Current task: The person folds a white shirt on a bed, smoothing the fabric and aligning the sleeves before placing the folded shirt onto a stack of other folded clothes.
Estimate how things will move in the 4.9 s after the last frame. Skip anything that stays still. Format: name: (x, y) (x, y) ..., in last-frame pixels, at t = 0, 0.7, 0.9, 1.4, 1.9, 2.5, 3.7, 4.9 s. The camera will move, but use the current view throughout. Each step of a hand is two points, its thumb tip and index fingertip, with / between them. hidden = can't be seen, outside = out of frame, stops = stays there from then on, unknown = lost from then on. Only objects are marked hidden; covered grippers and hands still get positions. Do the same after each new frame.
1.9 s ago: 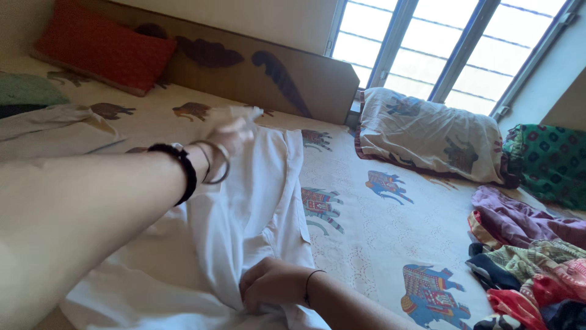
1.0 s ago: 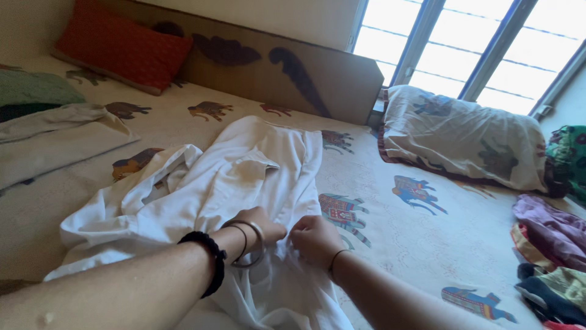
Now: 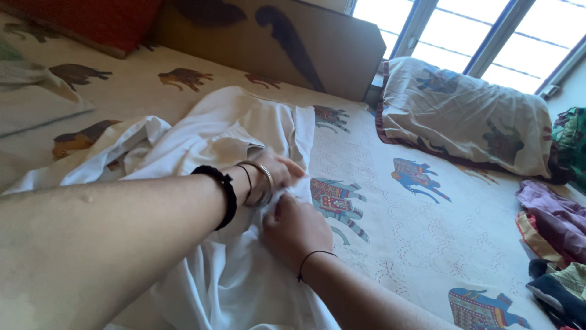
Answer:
white shirt: (231, 194) (231, 196) (234, 194) (237, 190) (243, 183) (245, 178) (252, 172) (248, 174)
left hand: (285, 182)/(300, 176) (275, 153)/(267, 149) (275, 148)/(265, 142) (276, 140)/(269, 134) (282, 130)/(280, 128) (290, 128)/(304, 120) (299, 114)/(292, 122) (286, 101)/(281, 94)
right hand: (273, 213)/(280, 215) (276, 190)/(279, 190) (274, 184)/(280, 185) (271, 178)/(279, 178) (269, 165)/(277, 162) (275, 156)/(282, 158) (289, 153)/(291, 154) (269, 140)/(282, 125)

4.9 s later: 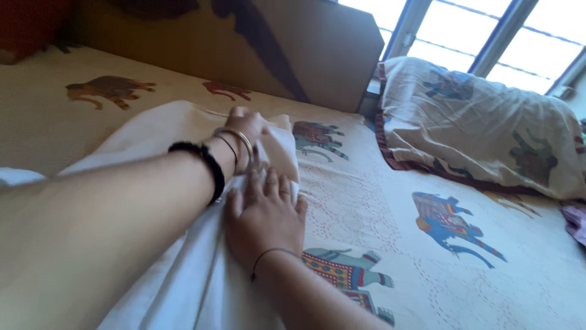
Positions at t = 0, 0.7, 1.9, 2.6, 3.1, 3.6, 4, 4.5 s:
white shirt: (206, 238) (172, 220) outside outside hidden outside outside hidden
left hand: (264, 120)/(256, 110) (253, 136)/(244, 137) outside unknown
right hand: (235, 192)/(257, 161) (250, 173)/(263, 142) outside/(227, 293) outside unknown

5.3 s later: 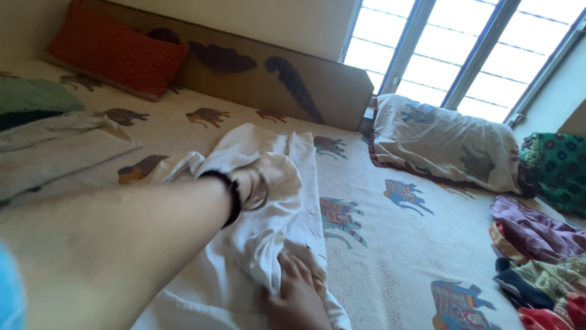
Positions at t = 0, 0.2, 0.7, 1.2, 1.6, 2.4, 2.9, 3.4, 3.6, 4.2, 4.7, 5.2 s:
white shirt: (252, 231) (248, 233) (243, 232) (245, 239) (244, 236) (241, 230) (244, 222) (244, 216) stops
left hand: (277, 181)/(263, 171) (263, 214)/(252, 217) (244, 227)/(244, 234) (244, 214)/(242, 217) (246, 219)/(243, 224) (262, 216)/(248, 212) (265, 195)/(255, 197) (254, 191)/(255, 194) (248, 191)/(251, 192) (259, 174)/(265, 178) stops
right hand: (264, 293)/(272, 255) (277, 263)/(272, 261) (276, 252)/(281, 266) (286, 256)/(284, 267) (289, 252)/(286, 267) (284, 216)/(282, 231) (283, 202)/(277, 221) (283, 192)/(278, 207) (289, 195)/(284, 201) (295, 194)/(279, 195) (295, 187)/(275, 192) (295, 197)/(287, 204)

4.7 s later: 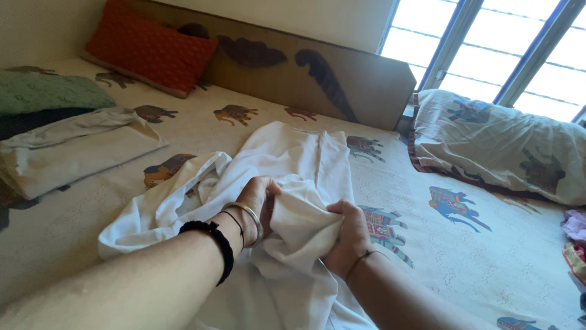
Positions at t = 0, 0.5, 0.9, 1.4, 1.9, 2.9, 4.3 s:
white shirt: (267, 231) (266, 232) (267, 229) (268, 226) (269, 227) (272, 225) (285, 228)
left hand: (283, 184)/(296, 191) (285, 188)/(291, 193) (284, 188)/(305, 197) (292, 192)/(298, 206) (293, 186)/(307, 196) (307, 167)/(285, 157) (314, 189)/(320, 186)
right hand: (329, 204)/(305, 207) (329, 214)/(318, 221) (323, 200)/(298, 212) (323, 209)/(312, 212) (330, 199)/(306, 213) (328, 158)/(333, 144) (334, 186)/(330, 188)

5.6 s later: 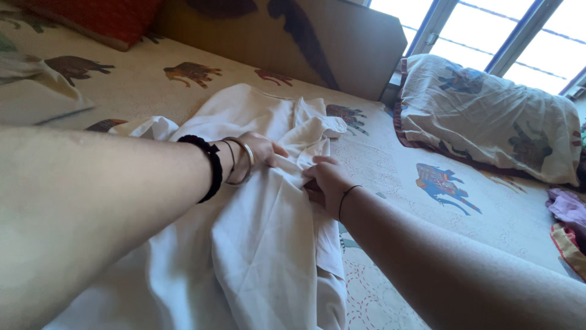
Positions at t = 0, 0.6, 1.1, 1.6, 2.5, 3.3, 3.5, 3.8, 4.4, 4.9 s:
white shirt: (245, 218) (245, 216) (241, 213) (240, 206) (242, 200) (240, 207) (230, 212) (221, 218) (216, 226) (209, 222)
left hand: (272, 164)/(288, 155) (264, 163)/(285, 155) (269, 135)/(266, 149) (282, 144)/(287, 151) (277, 162)/(273, 158) (271, 168)/(267, 164) (268, 181)/(258, 183) (252, 201)/(248, 203) (230, 214)/(228, 220) (243, 221)/(225, 183)
right hand: (306, 172)/(309, 159) (312, 169)/(305, 156) (296, 160)/(292, 164) (300, 142)/(301, 164) (303, 150)/(302, 150) (271, 180)/(281, 165) (273, 191)/(288, 173) (278, 213)/(294, 194) (263, 255)/(284, 222) (274, 256)/(297, 225)

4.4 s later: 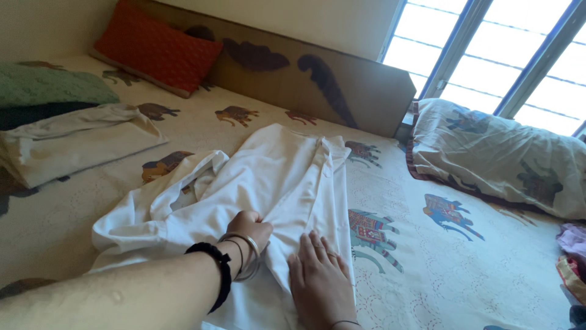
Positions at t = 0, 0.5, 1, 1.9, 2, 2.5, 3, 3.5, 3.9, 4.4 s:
white shirt: (258, 234) (254, 230) (251, 232) (247, 232) (248, 230) (249, 230) (245, 228) (248, 225) (256, 224) (258, 219)
left hand: (268, 226)/(266, 231) (280, 230)/(266, 202) (276, 241)/(266, 226) (170, 192)/(139, 165) (163, 191)/(131, 166) (140, 184)/(97, 161) (188, 218)/(177, 218) (194, 215)/(192, 210) (245, 259)/(245, 252) (247, 255)/(246, 254)
right hand: (295, 255)/(310, 233) (303, 258)/(320, 237) (303, 262)/(319, 237) (303, 262)/(318, 237) (303, 262)/(317, 236) (305, 261)/(317, 236) (305, 262)/(317, 237) (305, 247)/(312, 241) (262, 214)/(258, 215) (250, 224)/(261, 233)

